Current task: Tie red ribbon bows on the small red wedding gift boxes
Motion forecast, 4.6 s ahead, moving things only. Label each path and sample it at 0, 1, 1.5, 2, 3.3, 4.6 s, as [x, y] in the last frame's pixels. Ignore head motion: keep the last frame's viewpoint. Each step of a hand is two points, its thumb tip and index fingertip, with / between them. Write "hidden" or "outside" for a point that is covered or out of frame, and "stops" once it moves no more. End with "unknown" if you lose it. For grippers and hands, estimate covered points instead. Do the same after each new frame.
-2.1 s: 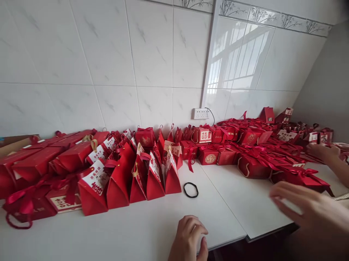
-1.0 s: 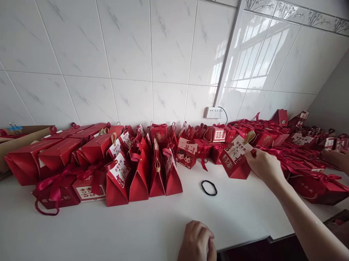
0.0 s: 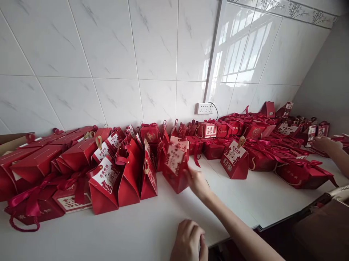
red gift box with wedding couple card and red loop: [176, 167] [222, 206] hidden hidden outside outside
right hand: [181, 169]/[178, 175] [254, 226]/[240, 207] outside outside [334, 221]/[319, 211] [324, 192]/[319, 210]

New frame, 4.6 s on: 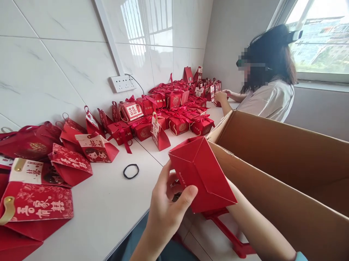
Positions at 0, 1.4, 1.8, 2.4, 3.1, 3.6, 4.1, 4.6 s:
red gift box with wedding couple card and gold loop: [159, 134] [159, 134] [159, 134] [158, 135] [171, 183] [180, 183] [170, 175] [178, 190]
left hand: [196, 180]/[184, 160] [179, 171]/[186, 156] [181, 172]/[187, 155] [172, 177]/[172, 165] [150, 222]/[144, 182] [127, 212]/[141, 168] [160, 182]/[158, 169] [172, 182]/[166, 169]

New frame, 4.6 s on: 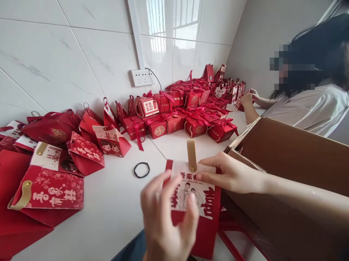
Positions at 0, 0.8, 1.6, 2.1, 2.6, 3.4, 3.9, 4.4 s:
red gift box with wedding couple card and gold loop: [196, 205] [210, 224] [208, 226] [209, 230] [211, 219] [212, 230] [212, 234] [220, 211]
left hand: [193, 198]/[189, 181] [190, 171]/[191, 186] [190, 171]/[191, 183] [194, 173]/[195, 185] [190, 173]/[192, 186] [195, 180]/[194, 198] [192, 178]/[188, 199] [206, 181]/[208, 182]
right hand: [193, 175]/[208, 183] [198, 185]/[198, 184] [204, 186]/[201, 185] [207, 188]/[202, 186] [203, 185]/[199, 183] [197, 194]/[210, 197] [202, 190]/[208, 203] [218, 169]/[225, 175]

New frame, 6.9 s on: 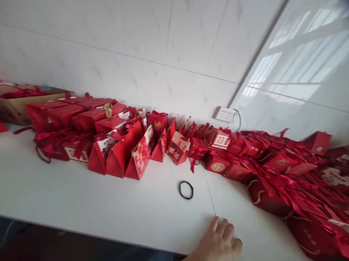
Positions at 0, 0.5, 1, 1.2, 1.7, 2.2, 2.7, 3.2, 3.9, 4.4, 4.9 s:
red floral gift box with gold strap: [139, 159] [139, 159] [139, 159] [139, 154] [143, 183] [143, 202] [132, 204] [123, 197] [146, 194] [152, 173] [140, 179]

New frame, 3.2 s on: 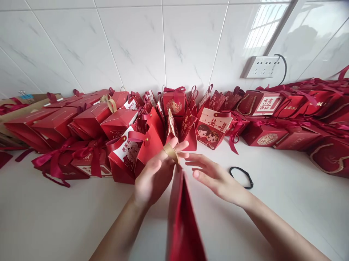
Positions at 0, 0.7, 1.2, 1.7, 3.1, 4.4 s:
red floral gift box with gold strap: [184, 217] [203, 199] [200, 170] [187, 181] [189, 199] [190, 199]
left hand: [164, 154]/[178, 145] [173, 153]/[171, 142] [167, 151]/[169, 152] [176, 158]/[175, 168] [190, 169]/[187, 184] [190, 181]/[195, 183]
right hand: [195, 171]/[183, 159] [203, 175]/[196, 179] [207, 161]/[203, 160] [206, 163]/[197, 163] [201, 185]/[196, 189] [204, 182]/[198, 178]

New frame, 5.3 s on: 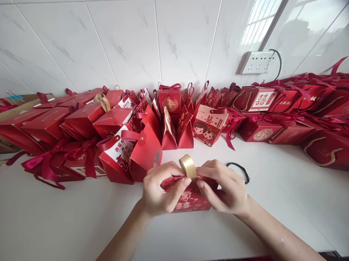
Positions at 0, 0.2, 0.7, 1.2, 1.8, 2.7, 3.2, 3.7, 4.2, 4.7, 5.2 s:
red floral gift box with gold strap: [188, 196] [189, 197] [189, 197] [190, 197] [190, 197] [192, 198] [195, 197] stops
left hand: [187, 175]/[190, 182] [186, 176]/[189, 182] [188, 177]/[192, 184] [187, 182]/[190, 186] [189, 182]/[191, 186] [194, 186]/[195, 193] [194, 184]/[194, 190] [193, 184]/[192, 188] [192, 181]/[191, 185] stops
right hand: [202, 179]/[195, 177] [200, 178]/[195, 179] [199, 180]/[197, 183] [202, 182]/[197, 183] [200, 181]/[196, 183] [197, 183]/[196, 188] [199, 179]/[202, 188] [197, 178]/[200, 188] [203, 182]/[198, 182] [203, 183]/[196, 182] [203, 182]/[200, 185]

